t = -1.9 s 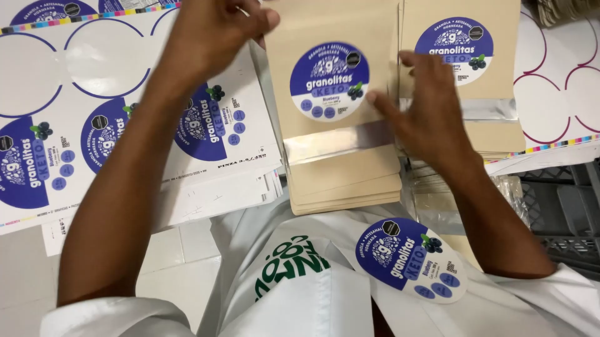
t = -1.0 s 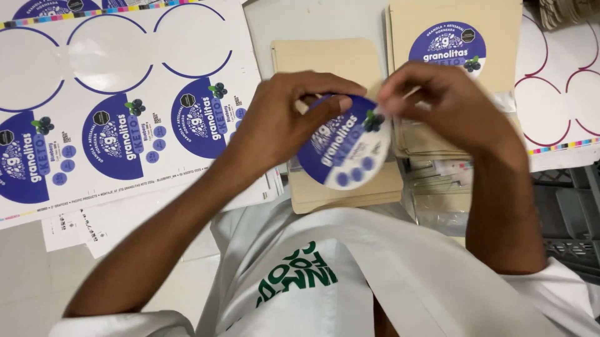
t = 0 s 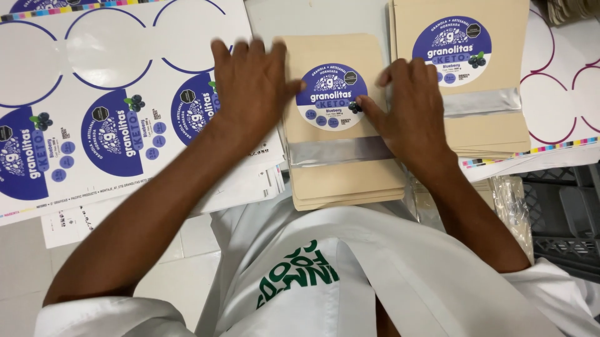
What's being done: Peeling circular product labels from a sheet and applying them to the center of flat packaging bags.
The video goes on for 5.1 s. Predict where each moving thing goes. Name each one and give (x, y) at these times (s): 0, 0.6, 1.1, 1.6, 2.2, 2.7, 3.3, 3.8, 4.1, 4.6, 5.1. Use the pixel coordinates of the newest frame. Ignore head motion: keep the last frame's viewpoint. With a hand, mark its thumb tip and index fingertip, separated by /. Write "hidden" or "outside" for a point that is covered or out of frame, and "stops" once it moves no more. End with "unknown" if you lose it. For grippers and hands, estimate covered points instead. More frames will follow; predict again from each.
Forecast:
kraft bag with window strip: (339, 114) (344, 92) (462, 71) (472, 70) stops
round purple granolitas label: (332, 97) (338, 80) (451, 56) (467, 49) stops
round purple granolitas label: (206, 112) (206, 112) (206, 112) (277, 87) (273, 54) (417, 260) (418, 254) stops
round purple granolitas label: (124, 133) (124, 133) (124, 133) (192, 120) (239, 117) (293, 77) (271, 53) (325, 278) stops
round purple granolitas label: (32, 152) (32, 152) (32, 152) (105, 138) (153, 131) (222, 125) (235, 140) (267, 113) (283, 94) (240, 13) outside
white label backing sheet: (124, 105) (124, 105) (118, 99) (182, 84) (236, 77) (282, 63) (318, 62) (305, 55) (357, 49) outside hidden
left hand: (310, 86)/(278, 76) (294, 31)/(274, 25) (219, 32)/outside outside (235, 45)/(248, 70) (406, 240)/(417, 200) (233, 41)/(243, 81) (293, 193)/(291, 131) (297, 131)/(300, 103) (193, 13)/(207, 20) (185, 26)/(181, 7)
right hand: (360, 99)/(382, 84) (376, 114)/(400, 70) (506, 43)/(544, 13) (318, 119)/(309, 108) (360, 101)/(349, 103) (336, 92)/(334, 116) (356, 97)/(335, 97) (335, 92)/(326, 85) (322, 113)/(321, 94) (361, 18)/(358, 38) unknown

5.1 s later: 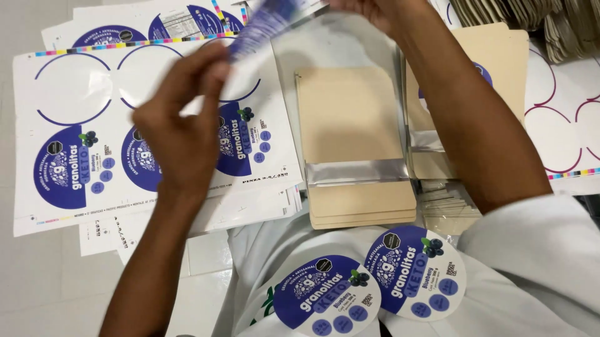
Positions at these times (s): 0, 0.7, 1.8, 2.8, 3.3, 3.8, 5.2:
kraft bag with window strip: (352, 140) (352, 140) (352, 140) (464, 103) (471, 103) stops
round purple granolitas label: (327, 296) (327, 296) (327, 296) (339, 295) (332, 144) (354, 110) (347, 114)
round purple granolitas label: (267, 23) (359, 98) (350, 120) (457, 89) (462, 87) stops
left hand: (221, 66)/(219, 51) (332, 109)/(302, 106) (313, 97)/(299, 73) (339, 255)/(339, 254) (340, 117)/(341, 85) (324, 111)/(310, 123) (312, 69)/(301, 55)

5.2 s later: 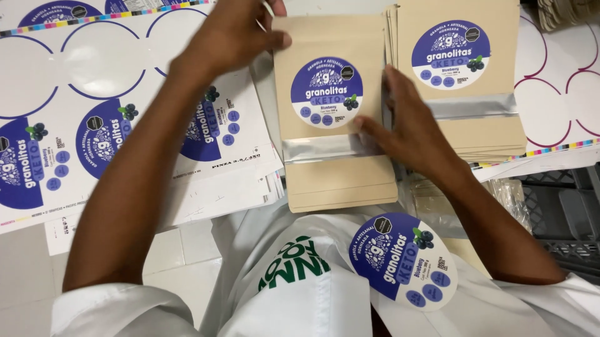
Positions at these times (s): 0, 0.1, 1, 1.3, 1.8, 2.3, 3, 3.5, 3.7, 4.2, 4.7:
kraft bag with window strip: (334, 105) (333, 93) (452, 75) (452, 75) (452, 75) (452, 75) (452, 75) hidden hidden hidden hidden
kraft bag with window strip: hidden hidden (333, 124) (333, 124) (333, 124) (333, 124) (337, 95) (452, 77) (454, 70) stops
round purple granolitas label: (403, 261) (403, 261) (340, 145) (345, 80) (332, 100) (326, 107) (333, 76) (440, 66) stops
round purple granolitas label: (326, 93) (330, 81) (435, 59) (435, 59) (435, 59) (435, 59) (435, 59) hidden hidden hidden hidden
round purple granolitas label: (208, 122) (208, 122) (208, 122) (208, 122) (208, 122) (208, 122) (208, 122) (208, 122) (238, 111) (293, 90) (210, 43)
round purple granolitas label: (112, 137) (112, 137) (112, 137) (112, 137) (112, 137) (112, 137) (112, 137) (112, 137) (148, 130) (209, 118) (250, 96)
round purple granolitas label: (28, 162) (28, 162) (28, 162) (28, 162) (28, 162) (28, 162) (28, 162) (28, 162) (58, 153) (126, 132) (176, 135)
white label backing sheet: (117, 110) (117, 110) (117, 110) (117, 110) (117, 110) (117, 110) (117, 110) (152, 103) (167, 100) (207, 92) (261, 63)
left hand: (287, 44)/(274, 29) (281, 22)/(265, 21) (346, 117)/(362, 87) (319, 100)/(298, 102) (299, 114)/(291, 124) (293, 86)/(280, 44) (269, 14)/(255, 19) unknown
right hand: (352, 120)/(376, 82) (367, 103)/(388, 73) (373, 123)/(379, 119) (362, 96)/(356, 94) (347, 117)/(360, 114) (330, 125)/(348, 89) (382, 84)/(398, 67) (488, 37)/(513, 10) (380, 72)/(379, 49) (327, 98)/(312, 90) (388, 80)/(383, 84)

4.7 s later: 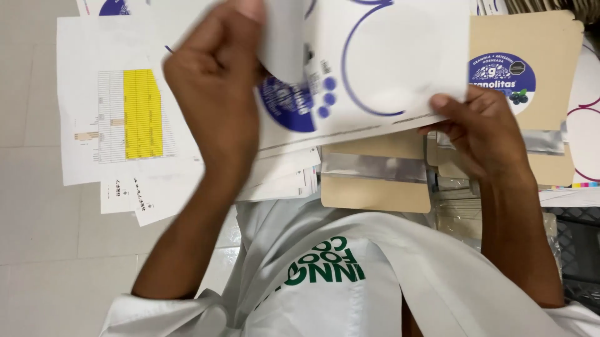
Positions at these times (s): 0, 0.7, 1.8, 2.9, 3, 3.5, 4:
round purple granolitas label: (283, 42) (433, 266) stops
round purple granolitas label: (298, 95) (376, 95) (343, 279) stops
round purple granolitas label: (232, 123) (289, 135) (306, 137) (322, 7) (339, 42) (398, 93) (380, 109)
white label backing sheet: (323, 66) (406, 72) (331, 85) hidden hidden hidden hidden
left hand: (274, 33)/(268, 72) (403, 133)/(394, 106) (363, 175)/(335, 126) (282, 38)/(276, 3) (311, 81)/(312, 38) (368, 91)/(349, 110) (349, 109)/(337, 113)
right hand: (439, 97)/(433, 100) (413, 113)/(418, 76) (358, 127)/(360, 102) unknown

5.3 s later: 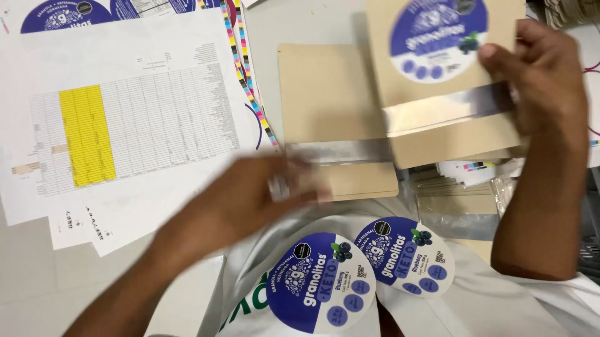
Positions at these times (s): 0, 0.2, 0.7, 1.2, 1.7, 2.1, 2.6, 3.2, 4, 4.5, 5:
kraft bag with window strip: (448, 67) (461, 80) (461, 80) (461, 80) (461, 80) (461, 80) (461, 80) (461, 80) hidden hidden hidden
kraft bag with window strip: (335, 120) (335, 120) (335, 120) (335, 120) (335, 120) (335, 120) (335, 120) (333, 97) (473, 72) stops
round purple granolitas label: (408, 256) (408, 256) (408, 256) (408, 256) (408, 256) (408, 256) (408, 256) (408, 256) (413, 224) (348, 75) (336, 89)
round purple granolitas label: (322, 283) (323, 279) (316, 115) (337, 91) (332, 96) (332, 96) (332, 96) (325, 82) (466, 48) (468, 43) (468, 43)
round purple granolitas label: (439, 36) (449, 61) (449, 61) (449, 61) (449, 61) (449, 61) (449, 61) (449, 61) hidden hidden hidden
left hand: (317, 187)/(309, 162) (317, 243)/(314, 238) (324, 113)/(323, 34) (307, 104)/(297, 111) (305, 107)/(281, 91) (300, 82)/(287, 42) (300, 88)/(293, 42) (292, 37)/(285, 15) (392, 177)/(393, 177) (334, 80)/(301, 48) (307, 102)/(296, 110)
right hand: (477, 49)/(496, 36) (511, 38)/(535, 14) (336, 120)/(332, 110) (352, 112)/(361, 104) (354, 111)/(380, 91) (311, 126)/(320, 78) (311, 143)/(344, 85) (341, 107)/(390, 49) (529, 30)/(534, 17) (369, 91)/(365, 87) (359, 98)/(368, 98)

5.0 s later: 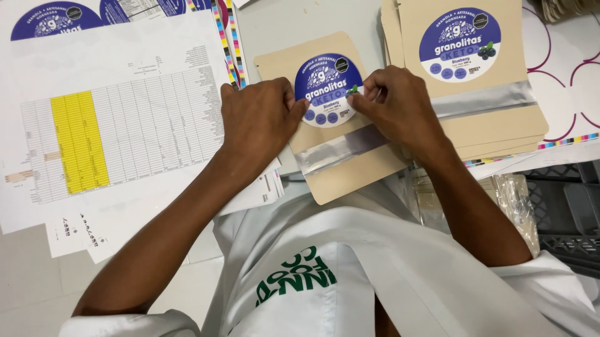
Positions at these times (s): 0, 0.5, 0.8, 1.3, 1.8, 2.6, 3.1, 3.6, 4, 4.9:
kraft bag with window strip: (332, 118) (332, 118) (332, 118) (375, 85) (474, 59) outside hidden hidden hidden hidden
round purple granolitas label: (328, 90) (319, 94) (319, 94) (365, 61) (456, 43) outside hidden hidden hidden hidden
stack of labeled kraft bags: (463, 82) (463, 82) (463, 82) (463, 82) (478, 64) outside hidden hidden hidden hidden
left hand: (300, 103)/(289, 112) (285, 98)/(275, 68) (275, 94)/(272, 65) (313, 81)/(283, 22) (459, 74)/(399, 53) (291, 32)/outside (264, 39)/(248, 10) outside outside outside
right hand: (352, 98)/(361, 98) (319, 109)/(322, 73) (320, 158)/(324, 105) (420, 55)/(441, 5) (491, 37)/(506, 22) outside unknown

